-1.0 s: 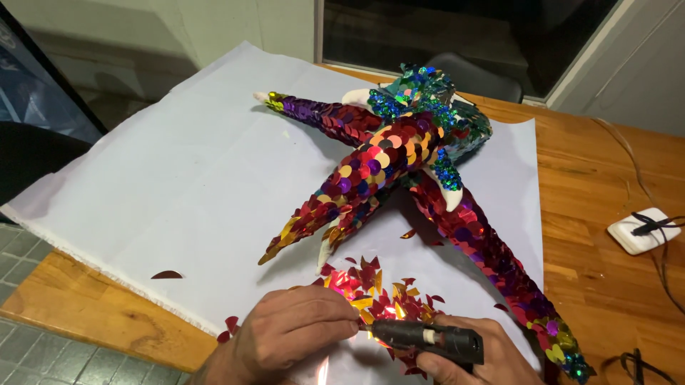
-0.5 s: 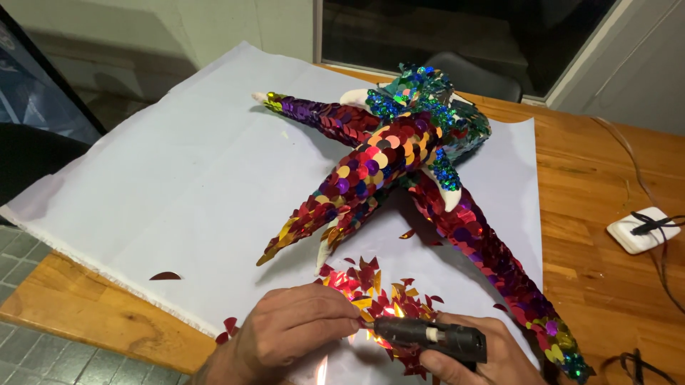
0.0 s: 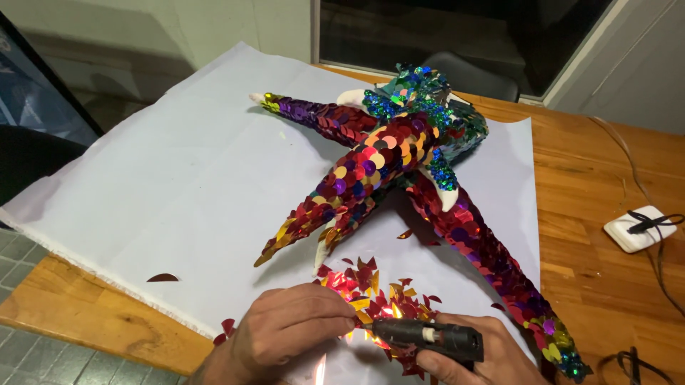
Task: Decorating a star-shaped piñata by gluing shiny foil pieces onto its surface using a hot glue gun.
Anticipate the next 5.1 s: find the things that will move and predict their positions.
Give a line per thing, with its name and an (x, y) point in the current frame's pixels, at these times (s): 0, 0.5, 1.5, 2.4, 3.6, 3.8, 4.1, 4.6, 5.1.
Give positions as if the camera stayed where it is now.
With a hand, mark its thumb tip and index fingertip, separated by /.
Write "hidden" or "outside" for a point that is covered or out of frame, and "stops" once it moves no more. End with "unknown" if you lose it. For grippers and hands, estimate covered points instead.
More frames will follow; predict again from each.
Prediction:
black hot glue gun: (430, 337) (446, 333) (441, 316) (455, 299) stops
star-shaped sequined piñata: (397, 160) (397, 160) (397, 160) (397, 160) (404, 149) (418, 139) (419, 131) stops
small red foil piece: (356, 321) (356, 319) (327, 270) (333, 259) (355, 240) (353, 233) (349, 227) (350, 225) (352, 222)
left hand: (335, 332)/(351, 327) (332, 337)/(350, 328) (345, 289)/(346, 279) (328, 264)/(330, 265) (344, 236)/(319, 278) (352, 227)/(324, 269) (340, 224)/(317, 250) (349, 227)/(310, 258) (352, 223)/(312, 262)
right hand: (419, 353)/(424, 354) (437, 349)/(441, 330) (459, 348)/(460, 293) (343, 274)/(344, 277) (357, 246)/(353, 246) (358, 241)/(352, 236) (355, 231)/(347, 232) (354, 225)/(348, 226) (354, 225)/(349, 226)

